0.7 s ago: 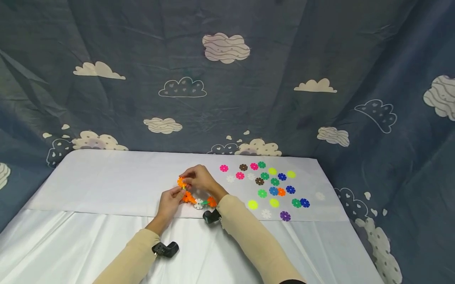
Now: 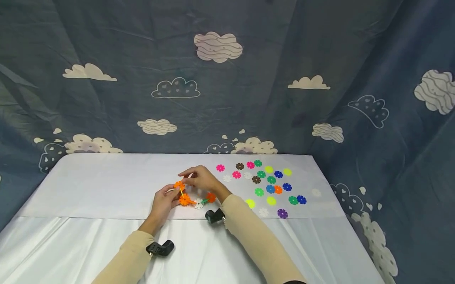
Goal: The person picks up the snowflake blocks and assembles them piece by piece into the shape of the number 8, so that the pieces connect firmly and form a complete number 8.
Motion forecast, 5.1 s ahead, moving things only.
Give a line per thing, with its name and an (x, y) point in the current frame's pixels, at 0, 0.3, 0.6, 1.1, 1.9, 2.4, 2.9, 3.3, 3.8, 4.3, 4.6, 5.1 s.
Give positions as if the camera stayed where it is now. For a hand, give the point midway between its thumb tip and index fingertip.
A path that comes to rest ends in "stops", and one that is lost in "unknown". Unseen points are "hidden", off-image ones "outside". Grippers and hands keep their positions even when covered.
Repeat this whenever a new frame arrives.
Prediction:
orange snowflake block: (180, 185) (177, 187) (178, 187) (178, 187) (178, 187) (178, 187) (179, 188) (179, 189) (178, 194) stops
yellow snowflake block: (250, 204) (250, 204) (250, 204) (246, 201) (190, 177) (183, 179) (182, 182) (182, 182) (180, 186) stops
white snowflake block: (263, 212) (263, 212) (263, 212) (263, 212) (263, 212) (263, 212) (263, 212) (263, 212) (263, 212) (263, 212) (263, 212) (250, 198)
right hand: (189, 179) (228, 183) (252, 198) (252, 201) (198, 176) (191, 178) (189, 179) (189, 180) (196, 178) (249, 195) (266, 208) (254, 197)

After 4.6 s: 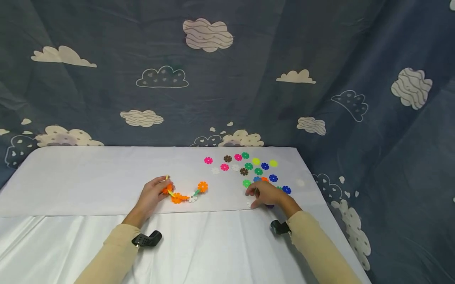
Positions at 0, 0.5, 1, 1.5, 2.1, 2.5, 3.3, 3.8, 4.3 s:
white snowflake block: (250, 204) (239, 190) (185, 170) (170, 172) (168, 177) stops
white snowflake block: (215, 170) (215, 170) (215, 170) (215, 170) (215, 170) (215, 170) (215, 170) (210, 167) (175, 170)
right hand: (254, 200) (243, 189) (193, 168) (177, 168) (175, 172) (174, 173) (220, 171) (213, 167) (182, 169)

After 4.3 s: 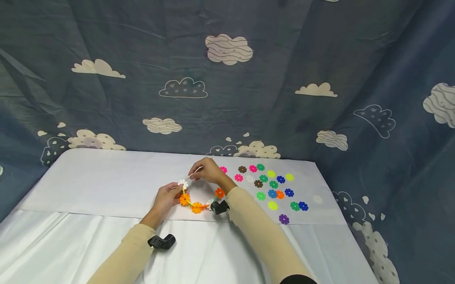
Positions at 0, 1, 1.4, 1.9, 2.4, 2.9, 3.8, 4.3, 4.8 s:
orange snowflake block: (185, 200) (184, 200) (185, 201) (187, 206) (187, 205) (187, 206) (188, 205) (187, 206) (189, 209)
yellow snowflake block: (184, 192) (183, 192) (185, 193) (185, 200) (185, 199) (185, 199) (185, 199) (184, 200) (186, 203)
white snowflake block: (183, 185) (183, 184) (184, 186) (184, 193) (183, 192) (184, 192) (184, 192) (182, 193) (182, 196)
white snowflake block: (190, 177) (188, 179) (188, 181) (187, 187) (187, 185) (187, 185) (186, 184) (184, 186) (185, 188)
pink snowflake block: (239, 177) (239, 177) (239, 177) (239, 177) (238, 178) (228, 174) (191, 176) (186, 179) (187, 181)
right hand: (197, 176) (196, 178) (194, 180) (199, 176) (246, 176) (233, 172) (198, 173) (194, 176) (195, 176)

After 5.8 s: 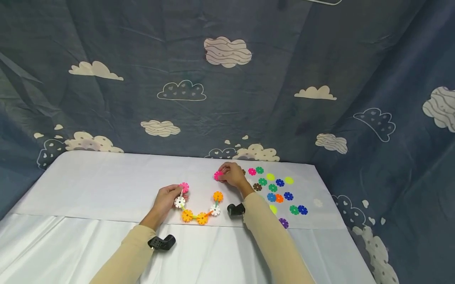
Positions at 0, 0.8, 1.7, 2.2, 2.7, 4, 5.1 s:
pink snowflake block: (218, 175) (192, 182) (188, 186) stops
light green snowflake block: (260, 199) (260, 199) (260, 199) (260, 199) (260, 198) (197, 182) (191, 184)
right hand: (225, 174) (201, 182) (198, 183) (220, 183) (266, 196) (205, 179) (199, 181)

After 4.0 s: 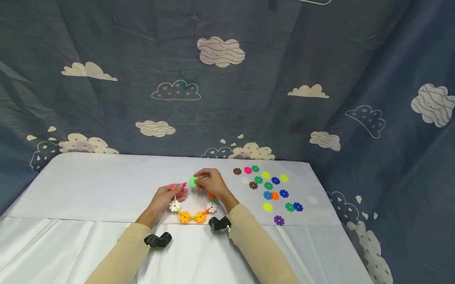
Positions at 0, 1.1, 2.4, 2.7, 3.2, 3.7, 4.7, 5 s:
pink snowflake block: (174, 189) (174, 191) (175, 197) stops
light green snowflake block: (193, 181) (187, 184) (184, 185) stops
yellow snowflake block: (268, 207) (268, 207) (268, 207) (265, 205) (220, 189) (193, 185) stops
right hand: (201, 179) (195, 180) (274, 205) (271, 203) (228, 188) (202, 185) (197, 183) (198, 184)

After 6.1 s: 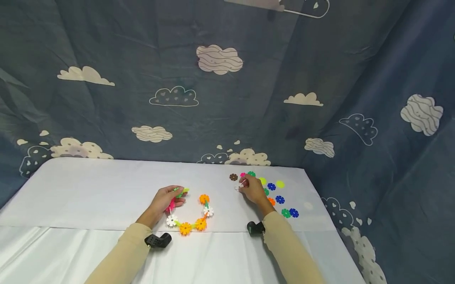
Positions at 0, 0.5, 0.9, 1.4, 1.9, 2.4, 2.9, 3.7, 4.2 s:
white snowflake block: (240, 186) (207, 186) (194, 188) (192, 187) (190, 188) (189, 188) (189, 190) stops
right hand: (245, 184) (215, 184) (203, 185) (200, 186) (198, 186) (198, 186) (198, 188) (220, 184) (258, 189)

